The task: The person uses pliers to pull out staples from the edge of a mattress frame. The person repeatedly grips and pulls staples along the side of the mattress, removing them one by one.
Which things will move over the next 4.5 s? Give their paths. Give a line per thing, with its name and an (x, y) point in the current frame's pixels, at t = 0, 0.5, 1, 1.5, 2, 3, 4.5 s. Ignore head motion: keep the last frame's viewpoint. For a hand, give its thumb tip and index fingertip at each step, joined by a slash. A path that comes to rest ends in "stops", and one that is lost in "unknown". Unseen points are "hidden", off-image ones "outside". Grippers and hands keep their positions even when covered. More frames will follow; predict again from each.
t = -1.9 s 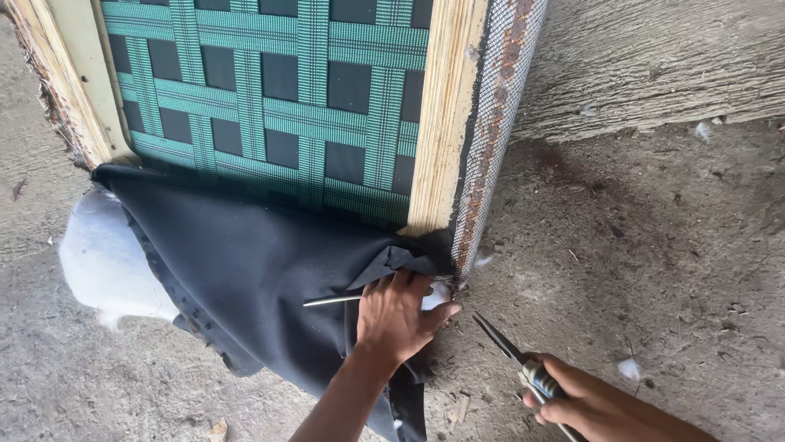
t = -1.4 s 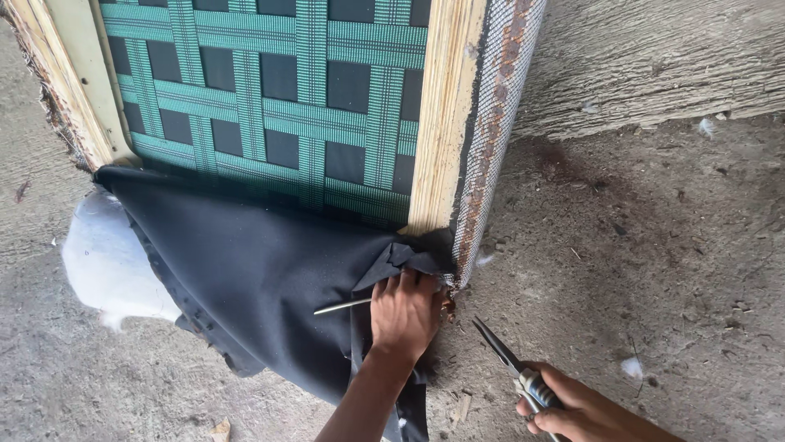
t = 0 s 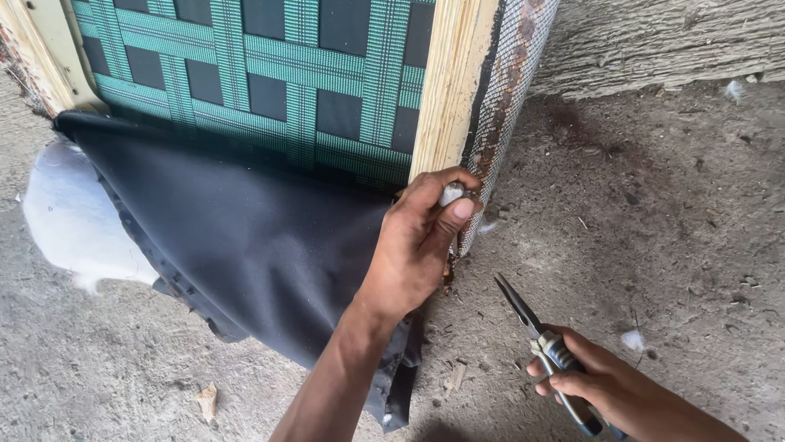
needle-nose pliers: (551, 350) (548, 353) (547, 354) (546, 359) (544, 362) (557, 185) (488, 135)
screwdriver with white knob: (450, 203) (457, 199) (461, 203) (461, 204) (463, 206) (463, 206) (454, 187)
left hand: (473, 202)/(482, 181) (478, 203)/(488, 179) (480, 213)/(494, 190) (479, 214)/(493, 190) (477, 218)/(493, 195) (473, 206)/(475, 206) (466, 181)/(454, 178)
right hand: (561, 373)/(550, 341) (559, 389)/(534, 365) (541, 373)/(545, 355) (548, 378)/(549, 357) (547, 381)/(539, 363) (552, 246)/(576, 143) (529, 170)/(473, 113)

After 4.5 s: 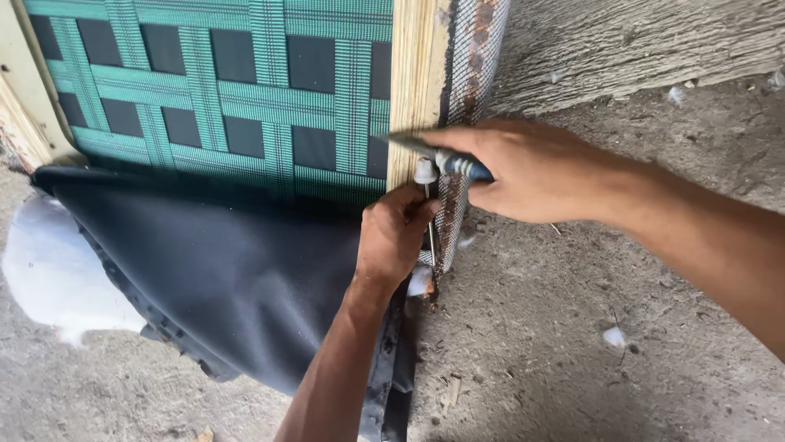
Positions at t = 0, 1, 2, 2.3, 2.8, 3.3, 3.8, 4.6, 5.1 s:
needle-nose pliers: (451, 161) (512, 312) (488, 338) (415, 268) (435, 313) (388, 253) (448, 192) (304, 188) (368, 113)
screwdriver with white knob: (428, 209) (374, 266) (307, 369) (288, 399) (220, 50) (210, 213) (201, 163) (163, 155) (305, 322)
black fabric cover: (233, 270) (233, 270) (247, 268) (252, 269) (293, 164) (270, 146) (259, 135) (245, 147) (233, 152)
left hand: (438, 203)/(428, 201) (381, 286)/(395, 294) (387, 419)/(379, 371) (327, 382)/(309, 352) (232, 38)/(243, 17) (232, 195)/(199, 175) (204, 176)/(219, 157) (157, 174)/(173, 181) (314, 290)/(316, 265)
right hand: (489, 189)/(438, 143) (515, 341)/(492, 314) (500, 367)/(482, 349) (440, 295)/(429, 291) (448, 344)/(438, 305) (382, 268)/(384, 260) (448, 220)/(434, 186) (321, 213)/(328, 202) (362, 150)/(351, 104)

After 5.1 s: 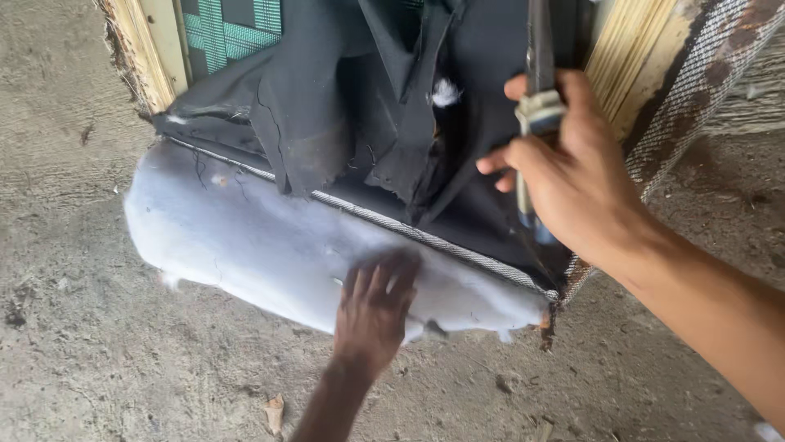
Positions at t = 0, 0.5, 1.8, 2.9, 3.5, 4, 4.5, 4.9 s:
needle-nose pliers: (540, 113) (571, 322) (477, 307) (564, 358) (584, 369) (591, 393) (617, 395) (614, 394)
screwdriver with white knob: (399, 312) (405, 329) (431, 310) (467, 351) (504, 370) (460, 239) (511, 233) (520, 235)
left hand: (412, 282)/(418, 258) (404, 312)/(420, 280) (406, 287)/(400, 248) (429, 312)/(462, 278) (469, 338)/(508, 297) (491, 239)/(486, 231) (525, 246)/(539, 235) (534, 249)/(546, 237)
right hand: (522, 151)/(520, 100) (560, 351)/(547, 325) (472, 325)/(465, 279) (576, 398)/(567, 346) (575, 393)/(570, 346) (580, 416)/(575, 391) (598, 412)/(590, 375) (596, 413)/(592, 377)

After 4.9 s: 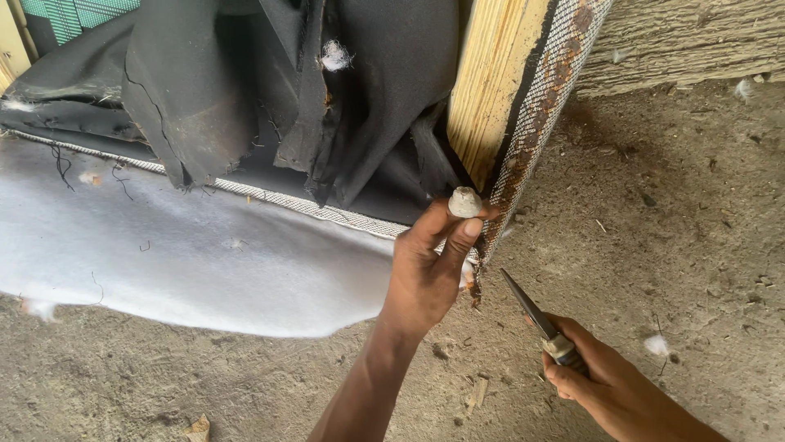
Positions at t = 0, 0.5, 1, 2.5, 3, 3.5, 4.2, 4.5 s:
needle-nose pliers: (559, 347) (561, 346) (552, 251) (594, 211) (731, 132) (538, 162) (561, 315) (559, 317)
screwdriver with white knob: (464, 214) (463, 237) (477, 235) (499, 191) (511, 195) (503, 191) (472, 206) (474, 190)
left hand: (479, 227)/(489, 212) (474, 246)/(480, 244) (480, 247)/(489, 231) (504, 204)/(498, 196) (512, 211)/(507, 201) (503, 199)/(500, 196) (483, 181)/(481, 215) (496, 180)/(485, 186)
right hand: (546, 370)/(538, 335) (551, 369)/(542, 328) (539, 280)/(531, 194) (584, 250)/(596, 176) (646, 177)/(736, 45) (557, 199)/(537, 117) (545, 350)/(541, 313) (550, 347)/(548, 328)

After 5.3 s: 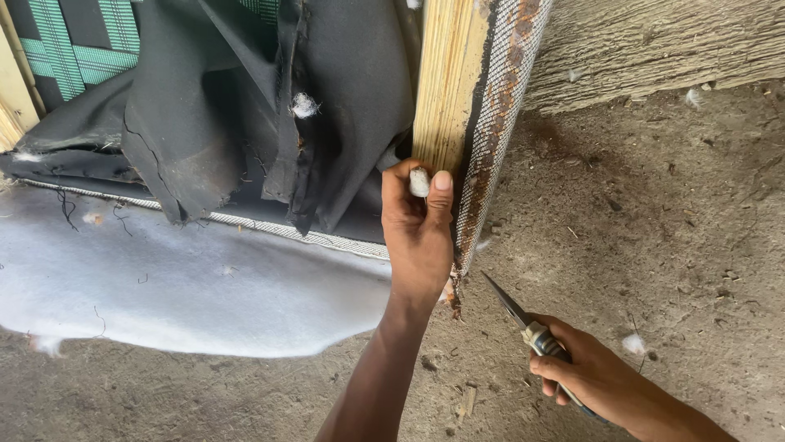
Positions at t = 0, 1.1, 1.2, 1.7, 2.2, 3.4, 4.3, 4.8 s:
needle-nose pliers: (540, 339) (536, 337) (532, 337) (523, 312) (535, 300) (529, 302) (518, 263) (509, 248)
screwdriver with white knob: (422, 196) (434, 219) (440, 233) (329, 289) (321, 380) (359, 346) (355, 333) (355, 332)
left hand: (444, 179)/(435, 176) (422, 163)/(434, 196) (451, 171)/(442, 205) (326, 259)/(332, 295) (428, 313)/(406, 328) (442, 287)/(421, 288) (427, 287)/(427, 291) (427, 287)/(424, 292)
right hand: (524, 357)/(529, 334) (525, 366)/(525, 327) (527, 370)/(521, 324) (528, 346)/(513, 322) (538, 329)/(521, 311) (537, 328)/(535, 322) (527, 289)/(554, 293) (535, 272)/(561, 257)

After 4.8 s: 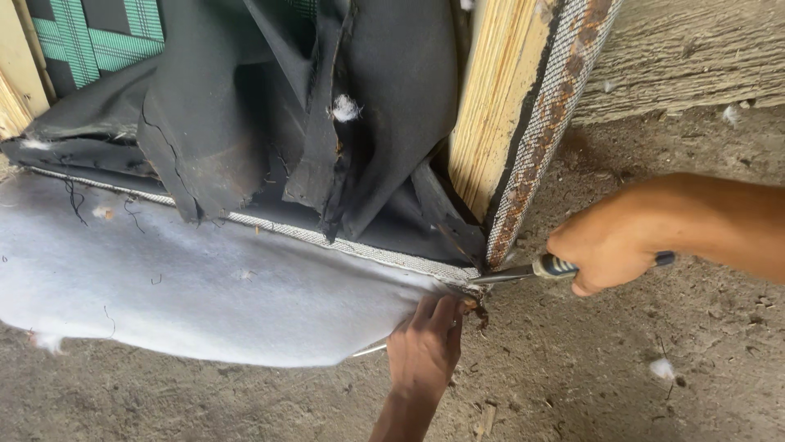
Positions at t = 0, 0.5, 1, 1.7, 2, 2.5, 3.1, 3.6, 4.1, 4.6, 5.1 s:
needle-nose pliers: (552, 266) (532, 272) (541, 280) (567, 302) (545, 297) (556, 328) (600, 369) (596, 378) (598, 371) (622, 337) (605, 346)
screwdriver with white knob: (380, 347) (378, 349) (375, 352) (387, 367) (390, 370) (411, 292) (463, 238) (453, 240) (459, 241) (469, 251) (465, 263)
left hand: (458, 302)/(454, 307) (455, 303)/(454, 306) (453, 305)/(453, 308) (477, 328)/(477, 299) (475, 329)/(475, 300) (449, 291)/(451, 293) (488, 224)/(490, 249) (477, 222)/(477, 255) (485, 223)/(487, 254) (496, 257)/(495, 267) (489, 268)/(489, 273)
right hand: (581, 294)/(610, 279) (547, 289)/(559, 276) (568, 267)/(555, 265) (577, 331)/(578, 326) (578, 296)/(557, 276) (576, 362)/(570, 344) (600, 400)/(596, 375) (596, 411)/(593, 390) (596, 400)/(589, 376) (601, 364)/(610, 343) (593, 385)/(591, 335)

